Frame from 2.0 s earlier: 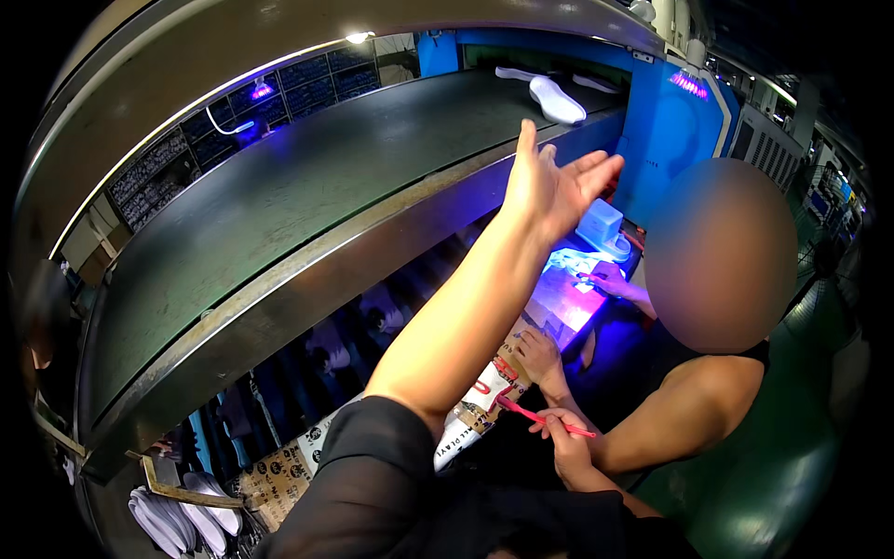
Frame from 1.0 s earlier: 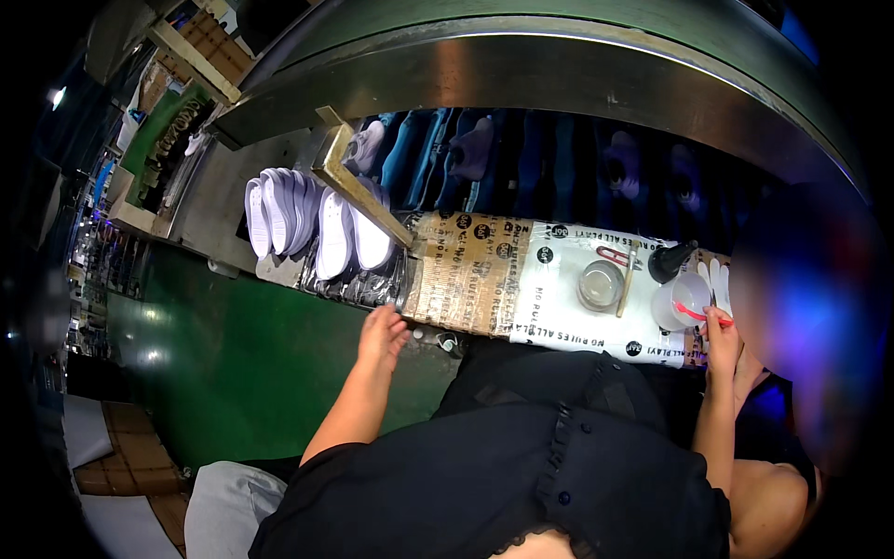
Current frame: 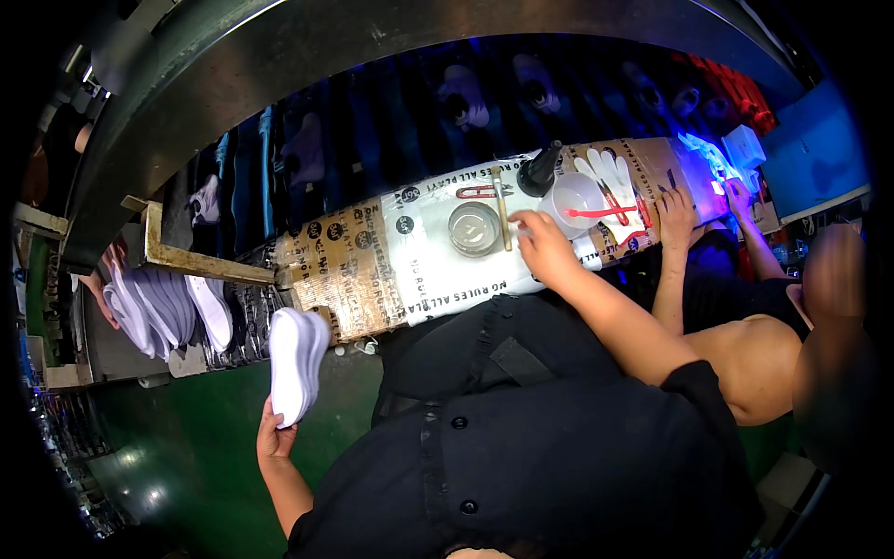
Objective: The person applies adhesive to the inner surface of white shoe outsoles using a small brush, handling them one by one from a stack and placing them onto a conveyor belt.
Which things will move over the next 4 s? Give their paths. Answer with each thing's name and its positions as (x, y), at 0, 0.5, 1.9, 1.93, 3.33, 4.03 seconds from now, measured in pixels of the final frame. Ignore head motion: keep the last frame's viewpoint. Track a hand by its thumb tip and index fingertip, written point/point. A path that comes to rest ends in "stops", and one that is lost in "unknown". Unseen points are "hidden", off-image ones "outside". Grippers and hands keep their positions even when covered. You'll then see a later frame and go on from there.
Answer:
wooden-handled glue brush: (501, 212) (512, 212) (531, 219) (527, 218) (531, 223) (543, 214)
white shoe outsole: (293, 363) (357, 278) (352, 280) (352, 280) (373, 361) (315, 234)
white shoe outsole: (319, 342) hidden hidden hidden (350, 256) (350, 256)
left hand: (281, 418)/(279, 389) (349, 334)/(342, 318) (284, 346)/(258, 334) (296, 338)/(270, 323) (357, 391)/(367, 360) (361, 268)/(331, 245)
right hand: (519, 239)/(513, 221) (513, 227)/(510, 210) (517, 211)/(510, 217) (514, 211)/(508, 217) (517, 214)/(510, 218) (543, 199)/(528, 208)

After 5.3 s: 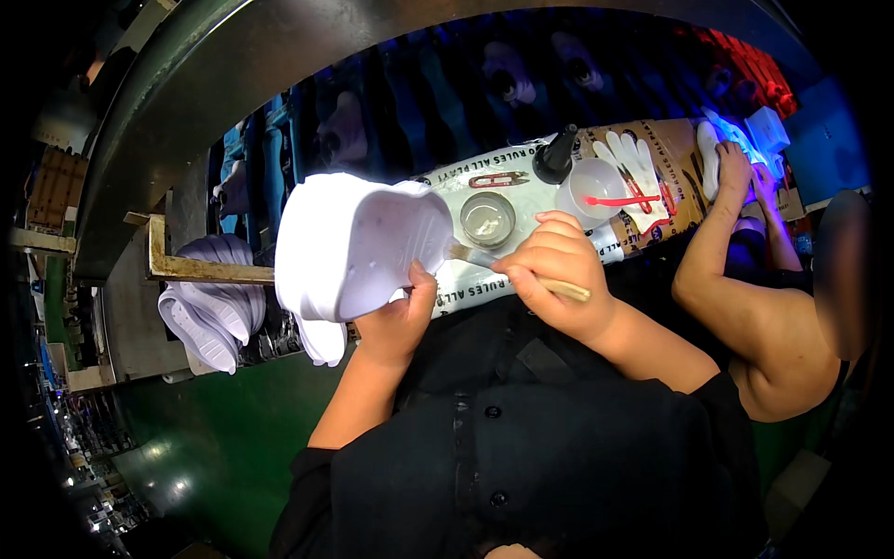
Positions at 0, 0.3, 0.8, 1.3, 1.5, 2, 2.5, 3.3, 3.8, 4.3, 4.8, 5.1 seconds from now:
wooden-handled glue brush: (517, 273) (518, 275) (541, 262) (573, 250) (569, 252) (568, 252) (570, 250) (526, 278) (509, 287) (523, 285) (518, 272) (518, 277)
white shoe outsole: (366, 247) (371, 266) (369, 216) (404, 224) (393, 188) stops
white shoe outsole: (345, 265) (345, 265) (345, 265) (345, 265) (345, 265) (345, 265) (358, 281) (327, 242) (344, 252) (359, 282) (349, 243) (357, 237)
left hand: (416, 264)/(400, 232) (422, 267)/(402, 232) (423, 258)/(406, 241) (410, 264)/(400, 247) (397, 271)/(377, 246) (381, 309)/(337, 278) (380, 297)/(369, 297) (404, 272)/(372, 240) (411, 282)/(391, 252) (416, 278)/(395, 242) stops
right hand: (516, 272)/(510, 270) (516, 272)/(511, 273) (529, 252)/(526, 263) (569, 236)/(561, 248) (568, 235)/(558, 250) (564, 234)/(555, 250) (572, 233)/(560, 249) (524, 268)/(514, 275) (504, 287)/(500, 286) (517, 277)/(510, 283) (517, 260)/(513, 275) (517, 267)/(513, 276)

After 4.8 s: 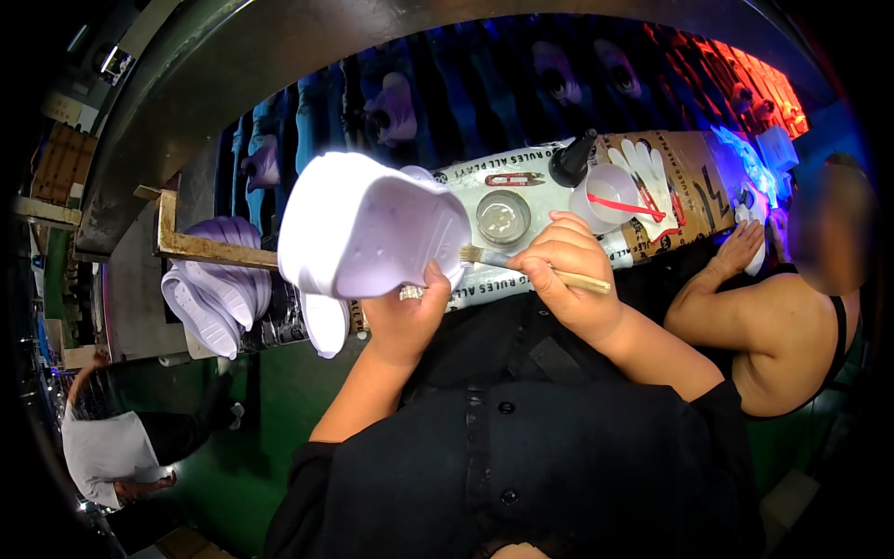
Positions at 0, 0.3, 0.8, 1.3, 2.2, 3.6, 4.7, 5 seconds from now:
wooden-handled glue brush: (535, 270) (535, 274) (579, 252) (536, 214) (577, 223) (514, 287) (569, 248) (552, 212)
white shoe outsole: (374, 228) (381, 221) (397, 209) (414, 213) stops
white shoe outsole: (324, 321) (324, 321) (324, 321) (319, 270) (326, 286) (356, 244) (356, 244) (372, 256)
white shoe outsole: (338, 253) (338, 253) (338, 253) (338, 253) (338, 253) (338, 253) (338, 253) (330, 276)
left hand: (433, 267)/(412, 229) (434, 264)/(415, 229) (395, 245)/(389, 224) (326, 284)/(297, 264) (315, 309)/(323, 296) (417, 285)/(391, 258) (357, 287)/(343, 265) (339, 301)/(310, 282)
right hand: (536, 258)/(530, 272) (535, 264)/(530, 273) (584, 228)/(566, 248) (524, 207)/(528, 213) (591, 201)/(570, 214) (502, 280)/(507, 286) (565, 223)/(555, 245) (533, 200)/(533, 212)

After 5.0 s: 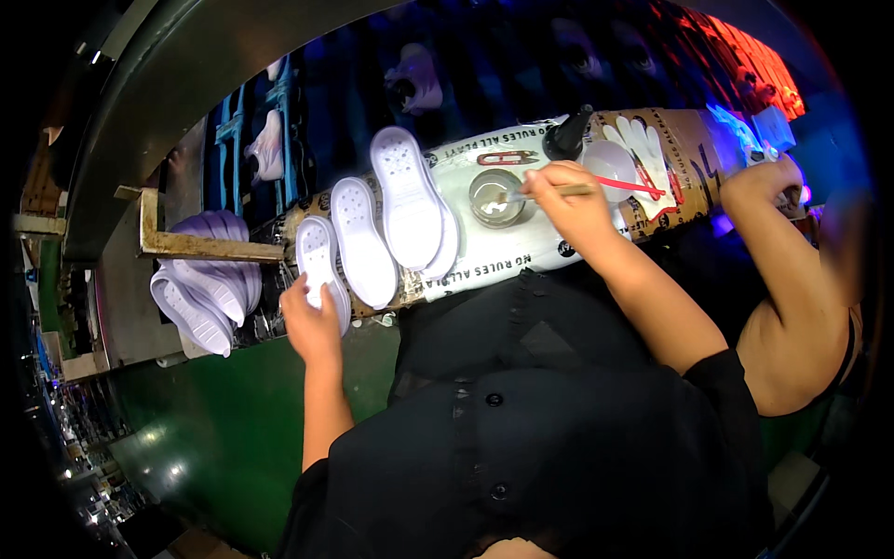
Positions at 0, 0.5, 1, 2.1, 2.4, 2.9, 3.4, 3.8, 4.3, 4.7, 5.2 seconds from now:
wooden-handled glue brush: (550, 191) (547, 189) (564, 199) (507, 270) (508, 262) (522, 261) (546, 244) (545, 242) (545, 236) (562, 214) (540, 243)
white shoe outsole: (320, 266) (316, 273) (317, 228) (336, 223) (337, 212) (340, 207) (341, 237) stops
white shoe outsole: hidden hidden hidden hidden hidden hidden (203, 281) (204, 277) (207, 281) (205, 306) (327, 234)
left hand: (331, 290)/(300, 272) (305, 308)/(310, 308) (365, 275)/(336, 252) (408, 271)/(375, 245) (406, 268)/(368, 239) (407, 269)/(365, 237) (341, 269)/(328, 249) (209, 300)/(200, 297) (209, 293)/(202, 295) (213, 326)/(205, 317) (378, 276)/(345, 244)
right hand: (530, 179)/(530, 192) (526, 180)/(530, 190) (570, 174)/(548, 191) (489, 261)/(495, 269) (493, 250)/(499, 262) (503, 247)/(505, 256) (546, 219)/(539, 239) (543, 215)/(535, 237) (539, 209)/(531, 232) (553, 192)/(541, 212) (529, 222)/(519, 235)

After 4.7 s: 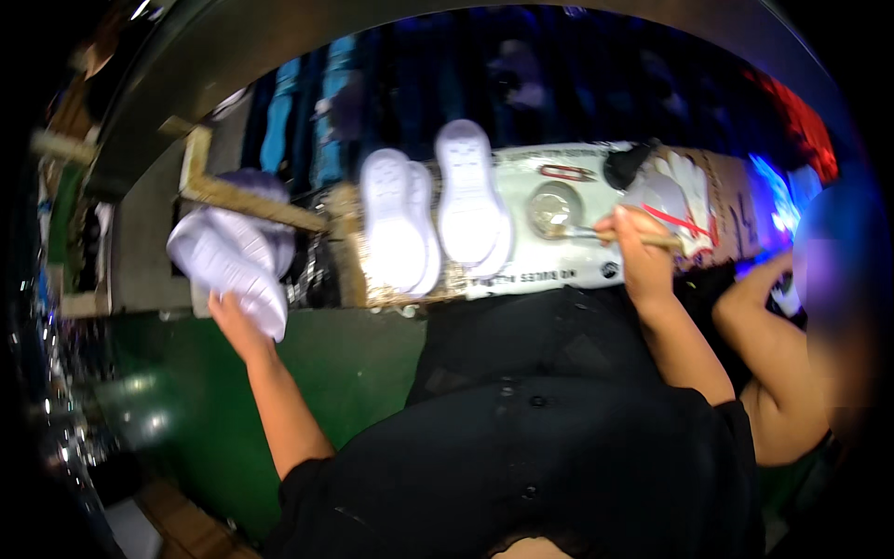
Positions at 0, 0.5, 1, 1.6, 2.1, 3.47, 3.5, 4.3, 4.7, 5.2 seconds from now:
wooden-handled glue brush: (617, 235) (607, 260) (595, 279) (579, 283) (600, 272) (625, 261) (625, 262) (591, 211) (616, 214) (613, 214)
white shoe outsole: (230, 270) (390, 215) (414, 200) (413, 197) (418, 212) (416, 165) (430, 164) (462, 187) stops
left hand: (236, 291)/(227, 281) (433, 267)/(402, 228) (460, 260)/(447, 237) (463, 255)/(431, 215) (465, 260)/(441, 219) (413, 204)/(405, 177) (420, 200)/(413, 174) (233, 269)/(202, 278) (212, 279)/(199, 290) (211, 311)/(215, 304)
right hand: (614, 213)/(598, 230) (603, 238)/(586, 249) (569, 271)/(574, 273) (560, 270)/(564, 277) (576, 260)/(573, 272) (623, 235)/(611, 257) (623, 235)/(611, 257) (575, 202)/(579, 205) (613, 195)/(604, 208) (610, 193)/(600, 209)

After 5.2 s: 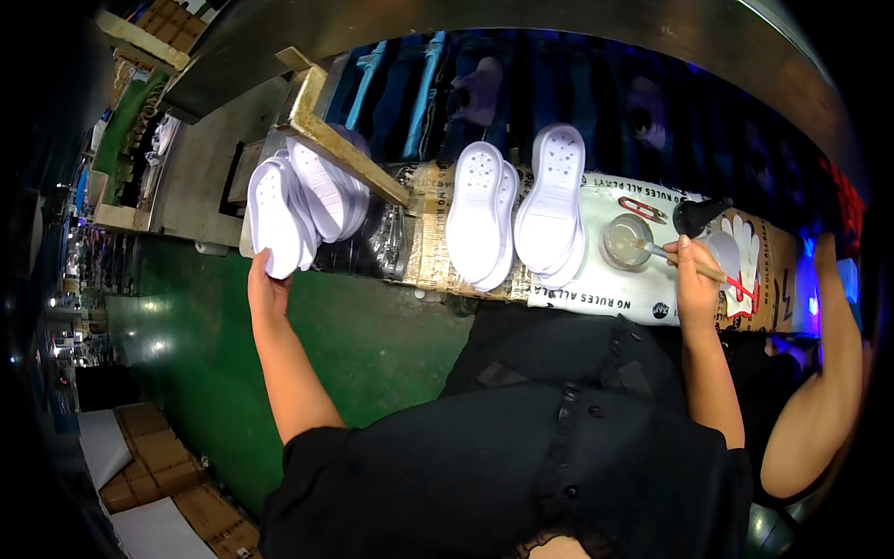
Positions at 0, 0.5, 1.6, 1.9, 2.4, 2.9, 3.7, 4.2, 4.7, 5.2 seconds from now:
red plastic brush: (739, 288) (739, 288) (739, 288) (739, 288) (739, 288) (739, 288) (739, 288) (739, 288) (739, 288) (746, 266)
wooden-handled glue brush: (679, 259) (689, 285) (664, 306) (673, 305) (669, 301) (673, 313) (703, 274) (655, 216) (657, 231) (657, 231)
white shoe outsole: (275, 219) (464, 200) (523, 181) (515, 176) (514, 174) (510, 178) (455, 186) (456, 196) (461, 196) (459, 168)
left hand: (264, 251)/(269, 246) (483, 257)/(466, 232) (555, 270)/(543, 233) (544, 262)/(530, 225) (544, 263)/(533, 225) (552, 269)/(542, 229) (432, 205)/(422, 179) (439, 225)/(427, 200) (445, 210)/(427, 180) (509, 216)/(494, 187)
right hand: (681, 239)/(668, 251) (697, 264)/(669, 273) (653, 290)/(639, 299) (660, 286)/(645, 301) (654, 284)/(645, 293) (655, 295)/(645, 306) (707, 268)/(690, 258) (654, 251)/(653, 222) (695, 323)/(701, 310) (718, 257)/(720, 250)

